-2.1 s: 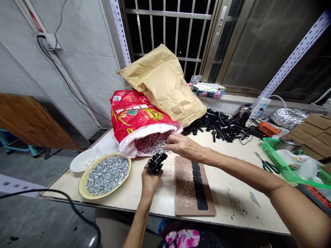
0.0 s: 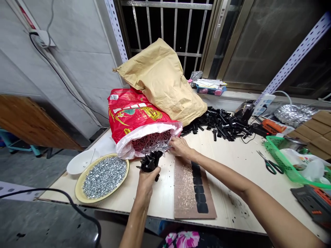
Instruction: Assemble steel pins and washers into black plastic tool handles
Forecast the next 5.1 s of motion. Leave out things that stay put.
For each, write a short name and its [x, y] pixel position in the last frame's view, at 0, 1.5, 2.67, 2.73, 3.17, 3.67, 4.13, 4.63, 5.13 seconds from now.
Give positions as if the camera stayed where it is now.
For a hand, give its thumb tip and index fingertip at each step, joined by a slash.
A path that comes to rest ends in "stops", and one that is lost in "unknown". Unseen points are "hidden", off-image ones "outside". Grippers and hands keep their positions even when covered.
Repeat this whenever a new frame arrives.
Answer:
bundle of black plastic handles: [151, 162] [165, 155] [181, 140] [183, 139] [181, 139] [185, 136] [195, 140] [192, 143] [192, 143]
black plastic handle with steel pin: hidden hidden hidden hidden hidden hidden hidden [210, 181] [205, 159]
left hand: [161, 166]/[156, 163] [173, 163]/[171, 160] [190, 150]/[184, 140] [190, 149]/[184, 140] [191, 147]/[184, 139] [187, 142]/[183, 135] [195, 145]/[193, 134] [205, 170]/[219, 158] [152, 172]/[153, 171]
right hand: [171, 148]/[171, 147] [172, 142]/[170, 132] [179, 155]/[190, 127] [177, 157]/[190, 126] [175, 153]/[189, 127] [210, 139]/[218, 125] [227, 147]/[228, 141] [201, 155]/[197, 155] [207, 160]/[204, 160]

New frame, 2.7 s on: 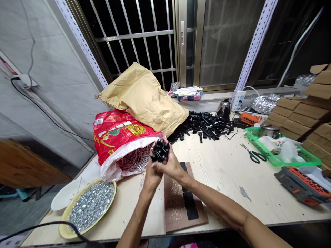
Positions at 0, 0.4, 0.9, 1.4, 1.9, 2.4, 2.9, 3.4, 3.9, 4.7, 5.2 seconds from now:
bundle of black plastic handles: [160, 152] [159, 152] [168, 147] [183, 148] [180, 150] stops
black plastic handle with steel pin: hidden hidden hidden hidden [194, 186] [187, 165] [192, 178] [195, 174] [197, 171] [199, 173] [200, 173]
left hand: [168, 159]/[163, 152] [168, 157]/[163, 151] [170, 153]/[166, 146] [182, 152]/[179, 142] [189, 177]/[198, 162] [142, 190]/[143, 189] [152, 179]/[152, 183] [161, 172]/[159, 173] [165, 172]/[163, 172] [169, 174]/[168, 175] [169, 174]/[168, 174]
right hand: [150, 171]/[164, 138] [152, 167]/[162, 139] [186, 145]/[192, 130] [207, 149]/[208, 143] [183, 162]/[181, 163] [188, 166]/[187, 166] [170, 181]/[163, 178] [170, 176]/[165, 172] [172, 174]/[170, 173] [174, 176]/[176, 175] [175, 174]/[177, 176]

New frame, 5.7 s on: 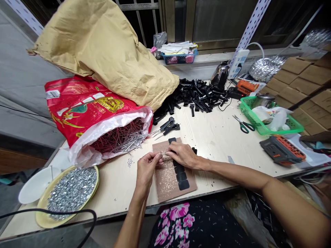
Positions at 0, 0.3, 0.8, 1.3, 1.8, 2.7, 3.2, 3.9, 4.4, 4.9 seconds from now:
black plastic handle with steel pin: [194, 151] [199, 146] [201, 154] [202, 154] [202, 151] stops
left hand: [162, 154]/[160, 154] [168, 153]/[166, 153] [169, 152]/[166, 152] [170, 152]/[168, 153] [170, 149]/[167, 150] [171, 150]/[167, 149] [170, 149]/[167, 150] [170, 149]/[168, 148] [169, 147]/[167, 147] [166, 148]/[165, 147]
right hand: [167, 153]/[170, 154] [173, 152]/[175, 153] [174, 152]/[175, 155] [175, 153]/[176, 158] [175, 151]/[174, 151] [175, 150]/[176, 150] [175, 151]/[176, 152] [175, 150]/[175, 150] [177, 149]/[177, 148] [173, 150]/[169, 148]

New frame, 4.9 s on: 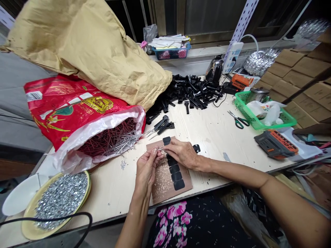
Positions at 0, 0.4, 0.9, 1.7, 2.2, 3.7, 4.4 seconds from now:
black plastic handle with steel pin: [196, 148] [196, 149] [196, 149] [167, 151] [167, 151] [167, 152] [194, 146]
left hand: [159, 149]/[158, 148] [162, 151]/[160, 148] [162, 150]/[159, 148] [161, 150]/[158, 148] [163, 150]/[160, 148] [159, 149]/[158, 148] [136, 180]/[138, 181]
right hand: [166, 151]/[162, 149] [167, 151]/[166, 150] [169, 150]/[168, 151] [167, 149]/[167, 152] [166, 150]/[168, 156] [167, 149]/[170, 155] [168, 152]/[171, 154]

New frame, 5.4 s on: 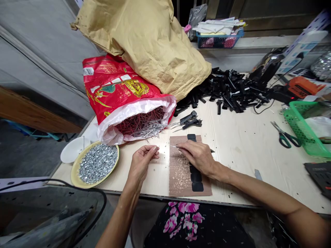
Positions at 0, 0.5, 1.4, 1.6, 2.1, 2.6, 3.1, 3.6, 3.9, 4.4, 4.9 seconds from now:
black plastic handle with steel pin: [211, 151] [210, 150] [219, 151] [218, 151] [217, 150] [216, 149] [186, 148] [218, 156] [218, 151] [221, 148] [222, 146]
left hand: [157, 148]/[156, 148] [168, 147]/[166, 146] [175, 147]/[173, 146] [177, 146]/[174, 145] [178, 146]/[176, 144] [180, 146]/[177, 146] [180, 148]/[178, 147] [182, 147]/[179, 146] [184, 146]/[181, 145] [183, 143]/[180, 144] [182, 144]/[180, 144]
right hand: [183, 151]/[177, 147] [178, 150]/[174, 146] [185, 148]/[186, 149] [185, 148]/[186, 149] [185, 146]/[187, 147] [186, 147]/[186, 148] [186, 148]/[186, 153] [187, 146]/[187, 150] [189, 147]/[188, 147] [193, 144]/[191, 145] [192, 144]/[192, 146]

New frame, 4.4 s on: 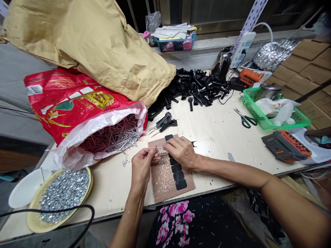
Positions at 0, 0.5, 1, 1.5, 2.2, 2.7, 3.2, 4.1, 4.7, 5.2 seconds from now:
black plastic handle with steel pin: [193, 144] [193, 142] [194, 146] [193, 146] [196, 144] [197, 146] [198, 147] [165, 148] [196, 146] [196, 146]
left hand: [156, 149]/[156, 149] [154, 150]/[155, 150] [155, 150]/[154, 150] [157, 150]/[156, 151] [160, 148]/[159, 146] [161, 147]/[159, 145] stops

